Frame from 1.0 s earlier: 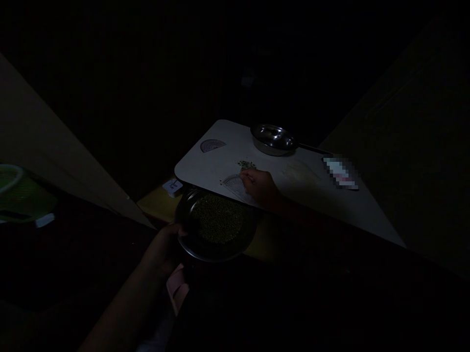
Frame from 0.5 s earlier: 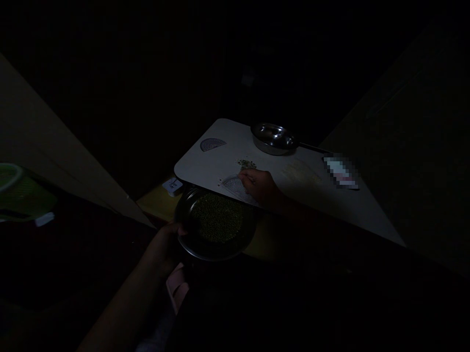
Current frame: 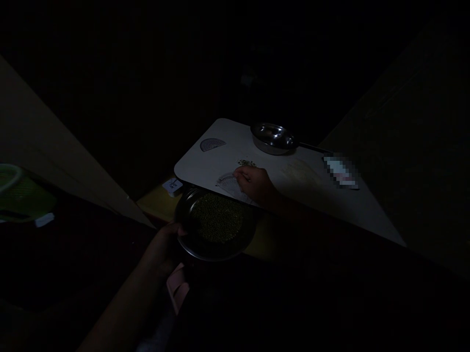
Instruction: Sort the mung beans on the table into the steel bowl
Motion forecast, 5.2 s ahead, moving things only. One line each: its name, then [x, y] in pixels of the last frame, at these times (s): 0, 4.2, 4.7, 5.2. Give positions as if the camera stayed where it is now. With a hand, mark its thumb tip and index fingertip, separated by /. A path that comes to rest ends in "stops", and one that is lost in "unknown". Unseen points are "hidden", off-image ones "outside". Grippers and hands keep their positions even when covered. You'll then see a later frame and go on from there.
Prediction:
clear plastic protractor: [231, 183] [260, 171] [244, 172] [259, 181]
small pile of mung beans: [247, 163] [245, 167] [233, 170] [234, 170]
right hand: [234, 175]/[229, 180] [264, 161]/[257, 162] [246, 159]/[238, 160] [263, 172]/[254, 172]

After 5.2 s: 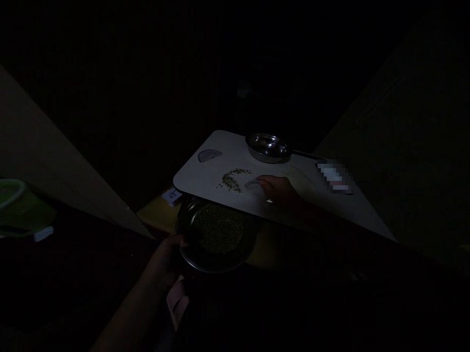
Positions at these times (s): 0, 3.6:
clear plastic protractor: [256, 190] [248, 194]
right hand: [259, 181]/[251, 181] [250, 187]/[241, 187]

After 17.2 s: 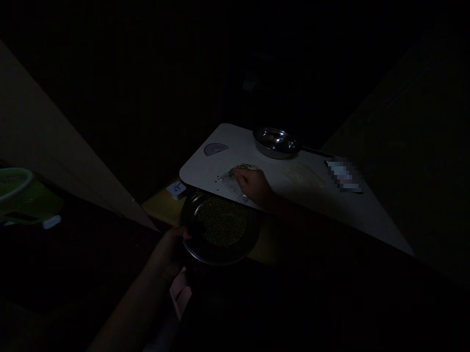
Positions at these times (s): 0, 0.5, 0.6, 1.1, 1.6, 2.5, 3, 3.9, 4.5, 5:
clear plastic protractor: [234, 185] [227, 179] [223, 183] [242, 189] [256, 178] [242, 188] [252, 182] [237, 183] [246, 187] [244, 188]
small pile of mung beans: [236, 171] [232, 174] [233, 174] [237, 171] [237, 170] [234, 171] [233, 171] [226, 174] stops
right hand: [236, 174]/[228, 179] [230, 170]/[222, 171] [224, 175]/[215, 176] [245, 178]/[237, 176] [260, 171]/[253, 170] [244, 175]/[235, 172] [255, 171]/[246, 169] [236, 170]/[228, 169] [249, 178]/[240, 179] [247, 178]/[238, 178]

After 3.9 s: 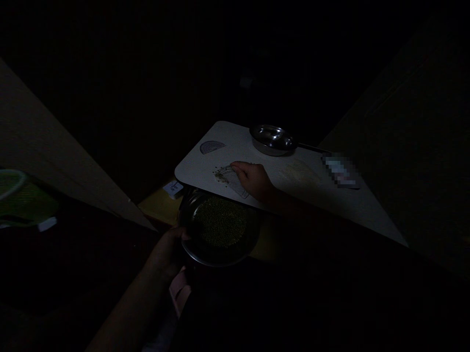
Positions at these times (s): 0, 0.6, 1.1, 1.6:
clear plastic protractor: [234, 182] [244, 185] [242, 187] [239, 185]
right hand: [234, 169]/[225, 167] [247, 176]/[238, 178] [244, 177]/[235, 177] [241, 175]/[233, 173]

